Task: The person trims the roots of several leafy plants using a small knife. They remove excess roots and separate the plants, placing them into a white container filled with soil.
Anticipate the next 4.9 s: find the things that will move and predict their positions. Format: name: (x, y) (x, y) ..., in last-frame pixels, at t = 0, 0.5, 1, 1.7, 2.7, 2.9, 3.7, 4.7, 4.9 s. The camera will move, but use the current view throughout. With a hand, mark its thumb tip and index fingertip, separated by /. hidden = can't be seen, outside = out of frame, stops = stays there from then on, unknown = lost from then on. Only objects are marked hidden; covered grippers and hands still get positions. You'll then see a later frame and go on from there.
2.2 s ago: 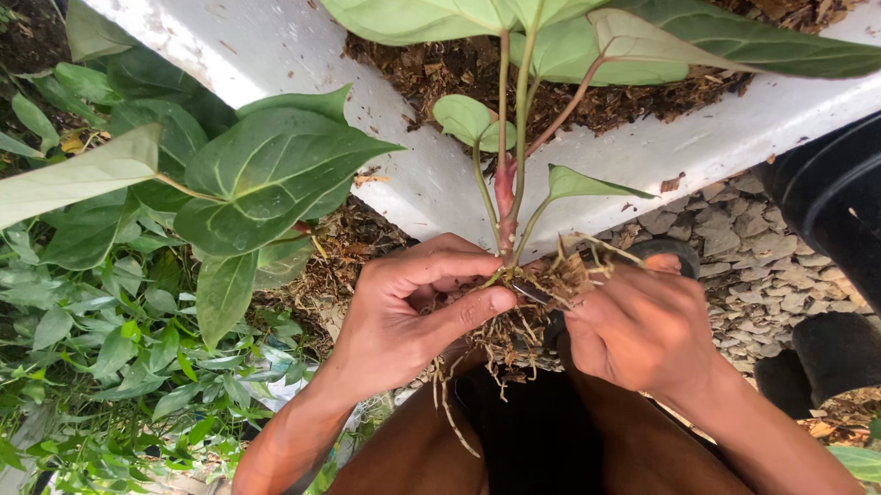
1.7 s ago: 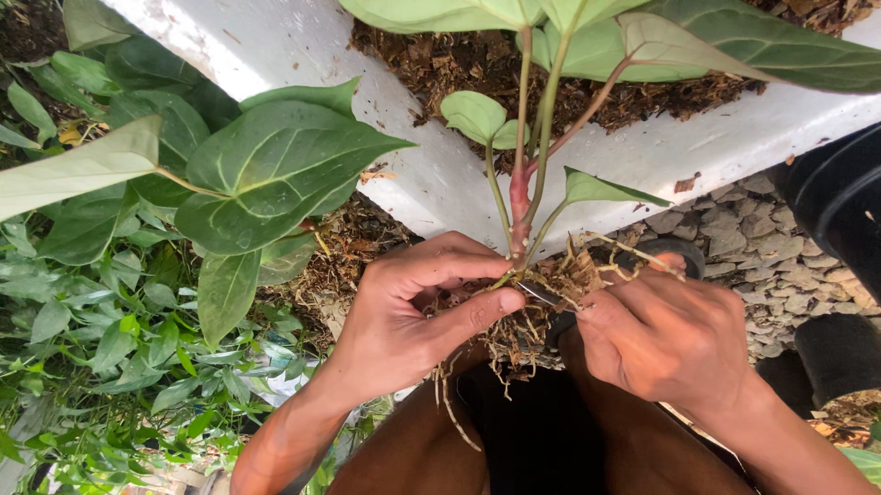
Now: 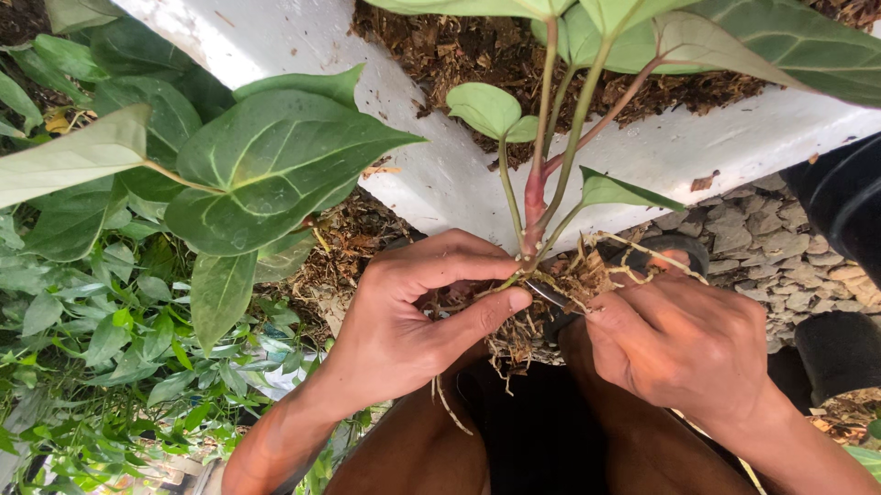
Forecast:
leafy plant with reddish stem: (541, 158) (612, 4) outside outside outside outside outside outside outside
small knife with yellow handle: (553, 296) (599, 230) (588, 164) (486, 95) (527, 131) (524, 136) (414, 104) (316, 120) (301, 118)
left hand: (517, 307)/(519, 270) (564, 223)/(573, 170) (528, 122)/(543, 29) outside (442, 74)/(438, 3) (444, 75)/(441, 16) (326, 51)/(323, 6) (250, 67)/(246, 29) (240, 69)/(235, 34)
right hand: (604, 300)/(597, 298) (666, 239)/(667, 233) (674, 155)/(675, 146) (575, 64)/(559, 55) (578, 130)/(579, 118) (571, 128)/(577, 116) (447, 94)/(449, 85) (330, 105)/(326, 82) (322, 110)/(310, 81)

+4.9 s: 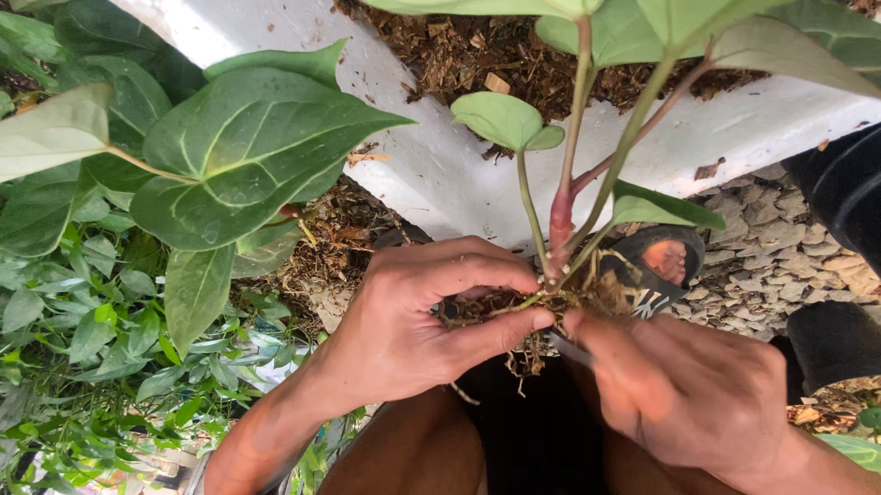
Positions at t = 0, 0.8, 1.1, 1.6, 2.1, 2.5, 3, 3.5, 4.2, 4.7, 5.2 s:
leafy plant with reddish stem: (570, 172) (492, 181) (499, 189) (449, 188) (464, 211) (465, 230) (464, 251) (461, 258) (460, 266) stops
small knife with yellow handle: (573, 351) (489, 295) (483, 293) (485, 300) (491, 292) (487, 293) (484, 305) stops
left hand: (537, 326)/(533, 283) (453, 296)/(453, 266) (446, 295)/(446, 269) (449, 300)/(459, 273) (463, 294)/(473, 268) (465, 292)/(472, 271) (464, 308)/(471, 288) (461, 308)/(468, 290) stops
right hand: (597, 339)/(587, 308) (520, 298)/(504, 269) (511, 297)/(496, 269) (506, 312)/(497, 280) (503, 305)/(502, 277) (497, 297)/(494, 280) (495, 310)/(492, 293) (492, 312)/(490, 296) stops

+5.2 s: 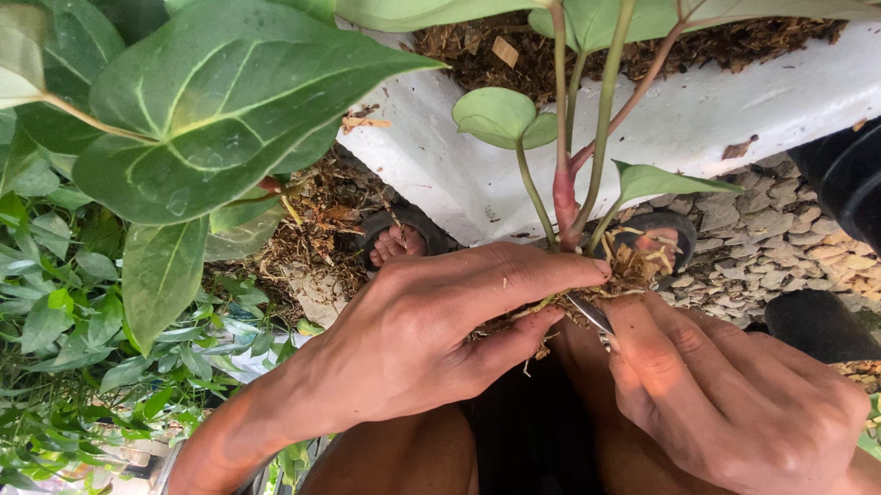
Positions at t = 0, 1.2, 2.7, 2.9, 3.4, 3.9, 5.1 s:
leafy plant with reddish stem: (571, 148) (551, 184) (630, 199) (635, 186) (668, 189) (655, 185) outside
small knife with yellow handle: (593, 316) (578, 315) (637, 310) (639, 299) (669, 305) (679, 305) outside
clump of brown roots: hidden hidden hidden hidden (619, 305) (621, 304) (582, 478)
left hand: (554, 324)/(609, 264) (529, 328)/(566, 283) (610, 315)/(655, 277) (609, 305)/(651, 265) (647, 310)/(694, 266) (655, 311)/(704, 261) outside/(618, 491)
right hand: (625, 332)/(623, 287) (608, 334)/(607, 293) (664, 319)/(662, 284) (660, 312)/(662, 279) (698, 319)/(695, 282) (711, 321)/(712, 288) outside

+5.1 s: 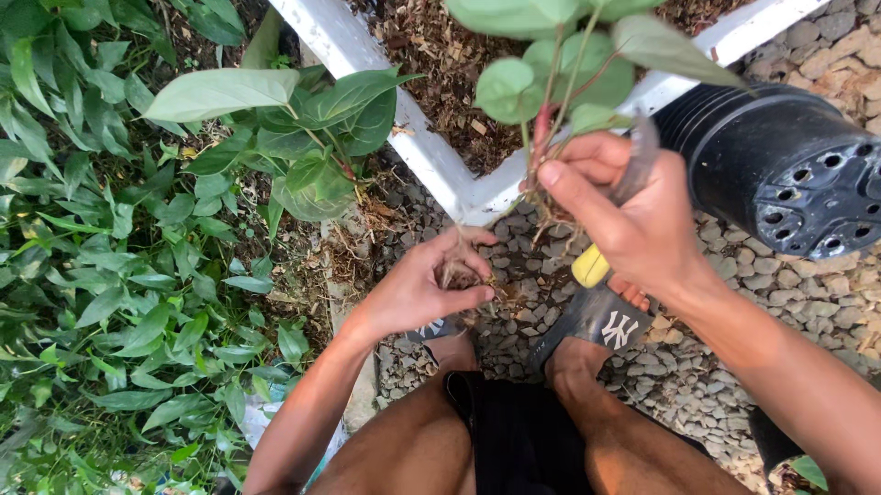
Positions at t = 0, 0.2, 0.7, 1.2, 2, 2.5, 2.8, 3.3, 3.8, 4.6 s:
leafy plant with reddish stem: (553, 96) (599, 54) (491, 173) (445, 222) (363, 252) (347, 244) (336, 265) (225, 259) (283, 264) hidden
small knife with yellow handle: (613, 227) (656, 209) hidden hidden (419, 281) (398, 284) (381, 311) (415, 286) (420, 284) (490, 324)
clump of brown roots: (461, 279) (445, 276) (318, 312) (366, 330) hidden hidden hidden hidden hidden hidden
left hand: (486, 296)/(483, 264) (475, 283)/(483, 263) (319, 300)/(310, 288) (352, 345)/(343, 338) (367, 331)/(354, 319) (339, 327)/(328, 320) (330, 312)/(329, 301) (259, 286)/(252, 284) (313, 266)/(323, 263) (380, 327)/(375, 318)
right hand: (548, 174)/(542, 168) (609, 165)/(600, 152) (468, 320)/(472, 314) (434, 328)/(438, 322) (375, 313)/(376, 308) (347, 313)/(349, 305) (344, 325)/(340, 310) (382, 299)/(382, 282) (385, 296)/(391, 281) (476, 349)/(494, 342)

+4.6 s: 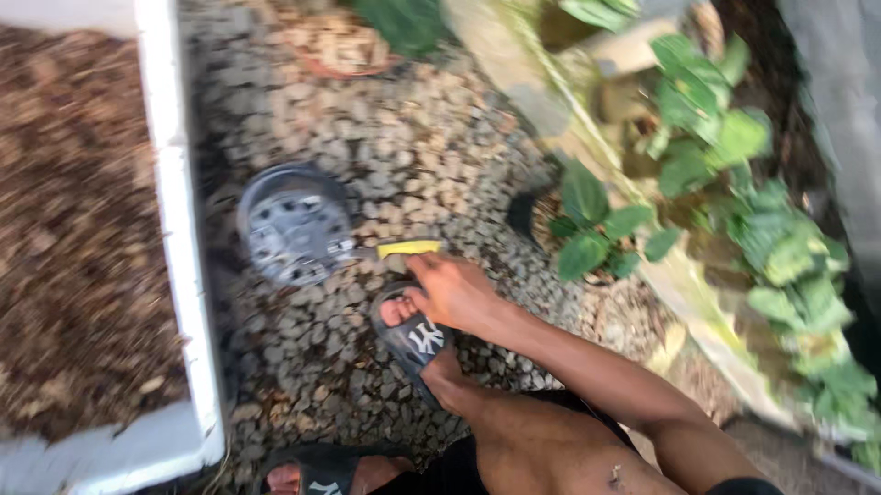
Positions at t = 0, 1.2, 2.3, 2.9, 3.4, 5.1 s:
small knife with yellow handle: (392, 250) (476, 296) stops
small black plastic pot: (544, 220) (408, 339) outside outside hidden hidden
small plant with dark heart-shaped leaves: (600, 230) (381, 233) outside outside outside hidden
left hand: (301, 475)/(289, 474) outside/(243, 362) outside outside outside outside
right hand: (404, 289)/(407, 242) (502, 342)/(506, 330) outside/(11, 458) unknown

